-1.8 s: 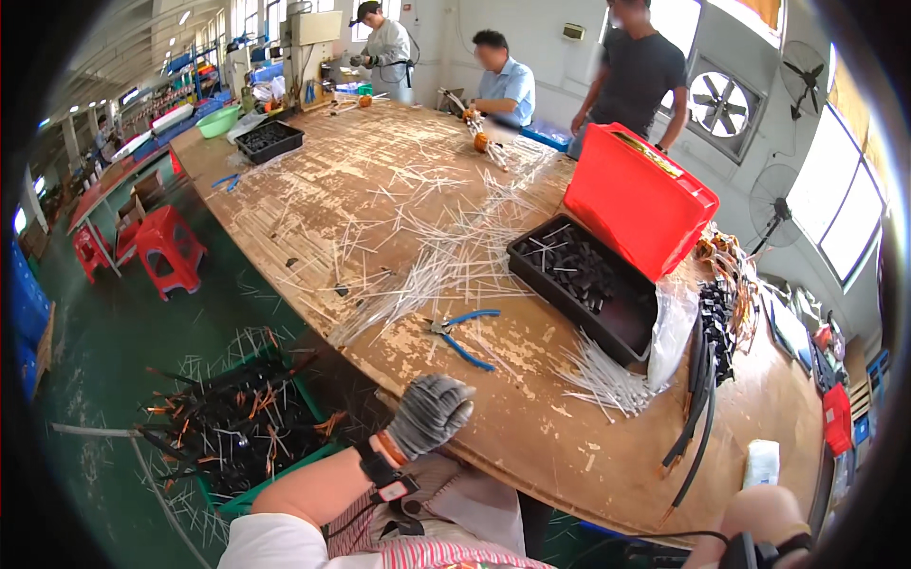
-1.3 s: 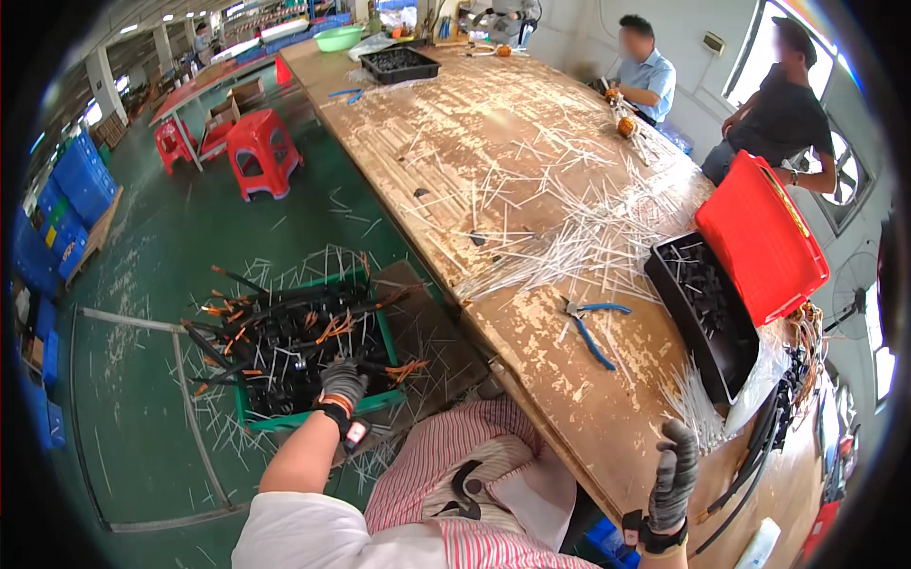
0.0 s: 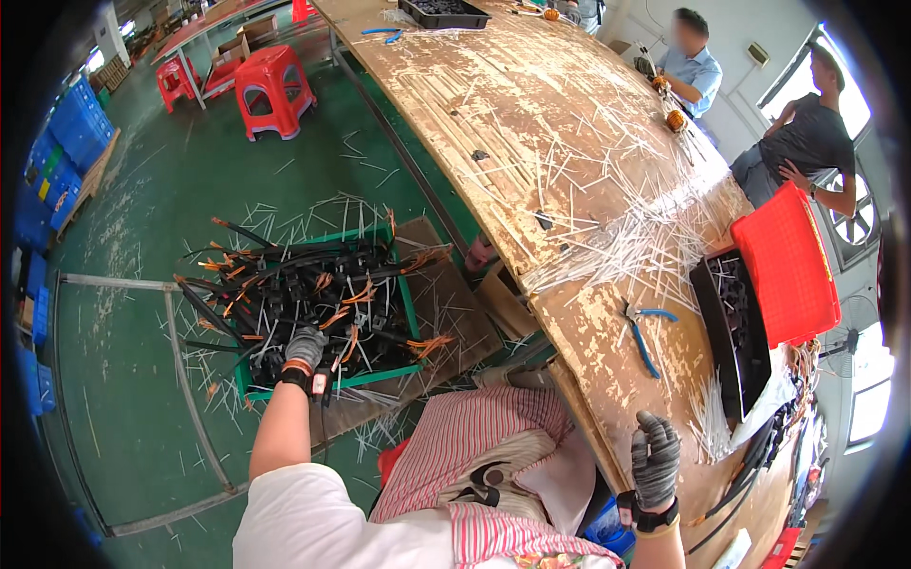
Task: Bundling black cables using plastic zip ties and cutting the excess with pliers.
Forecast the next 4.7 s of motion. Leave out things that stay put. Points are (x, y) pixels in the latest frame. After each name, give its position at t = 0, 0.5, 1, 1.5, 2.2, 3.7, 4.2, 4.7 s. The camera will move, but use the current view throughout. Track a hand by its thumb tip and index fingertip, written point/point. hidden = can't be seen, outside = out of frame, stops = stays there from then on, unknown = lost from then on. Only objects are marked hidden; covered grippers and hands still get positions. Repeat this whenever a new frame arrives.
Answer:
blue-handled cutting pliers: (641, 330) (641, 330) (641, 330) (641, 330) (622, 316) (624, 311) (629, 308) (638, 325)
black cable assembly with copper ends: (325, 333) (325, 322) (639, 408) (645, 394) (592, 272) (590, 273) (588, 270) (638, 354)
left hand: (320, 333)/(313, 333) (284, 310)/(299, 315) (642, 471)/(645, 453) (631, 432)/(657, 357) (579, 293)/(579, 261) (583, 293)/(583, 263) (578, 289)/(578, 260) (636, 353)/(667, 343)
right hand: (639, 436)/(643, 418) (612, 431)/(614, 412) (610, 424)/(632, 366) (636, 431)/(650, 361) (627, 353)/(653, 300) (625, 335)/(648, 298) (633, 314)/(623, 303) (645, 339)/(624, 324)

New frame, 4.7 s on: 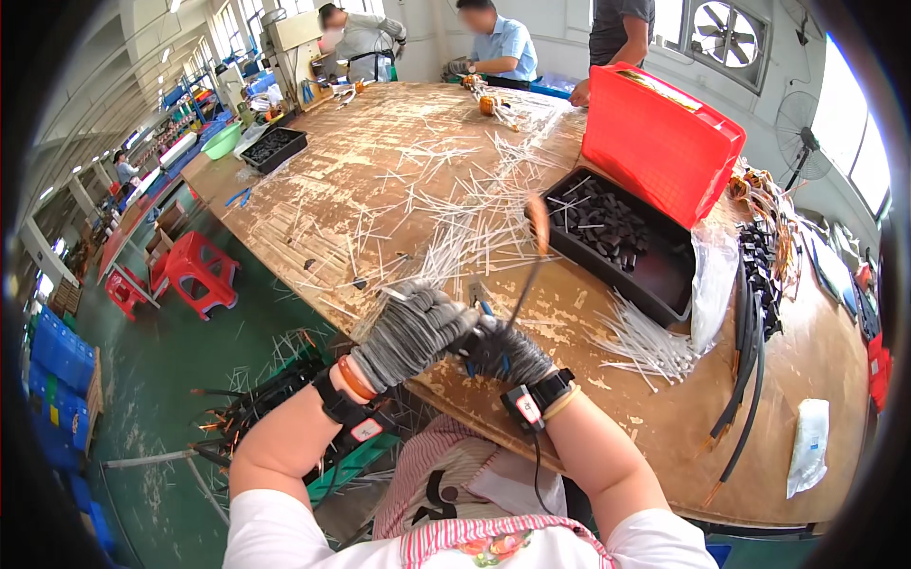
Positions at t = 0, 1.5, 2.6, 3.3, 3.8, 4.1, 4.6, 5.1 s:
blue-handled cutting pliers: (481, 310) (474, 312) (498, 324) (536, 325) (482, 271) (487, 283) (496, 280) (496, 280)
black cable assembly with copper ends: (471, 337) (426, 311) (423, 315) (424, 321) (423, 319) (421, 317) (513, 385) (791, 272)
left hand: (452, 339)/(473, 316) (442, 326)/(428, 306) (438, 327)/(426, 318) (438, 332)/(424, 317) (418, 313)/(421, 320) (435, 322)/(423, 320) (485, 393)/(496, 369) (465, 318)/(453, 272)
right hand: (481, 320)/(461, 318) (486, 329)/(481, 290) (505, 331)/(492, 313) (545, 336)/(535, 322) (485, 283)/(489, 262) (489, 298)/(492, 266) (531, 381)/(495, 352) (795, 323)/(792, 307)

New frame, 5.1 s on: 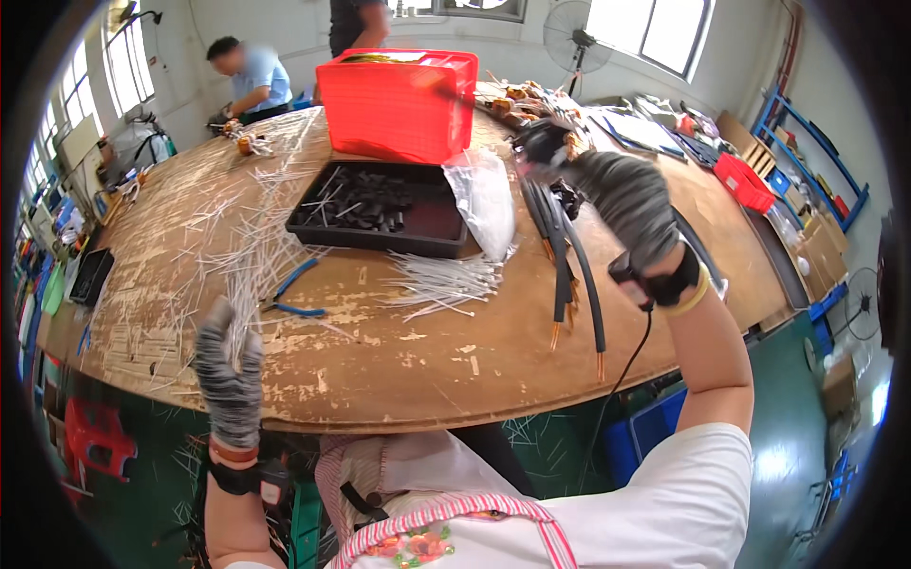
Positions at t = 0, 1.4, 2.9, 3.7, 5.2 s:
black cable assembly with copper ends: (545, 145) (563, 224) hidden hidden hidden
black cable assembly with copper ends: hidden hidden hidden (285, 486) (163, 322)
left hand: (261, 340)/(234, 307) (321, 364)/(305, 349) (283, 495)/(266, 502) (300, 479)/(289, 469) (113, 237)/(110, 248)
right hand: (575, 186)/(564, 174) (555, 234)/(567, 221) (347, 425)/(294, 383) (344, 427)/(294, 384) (308, 417)/(294, 395)

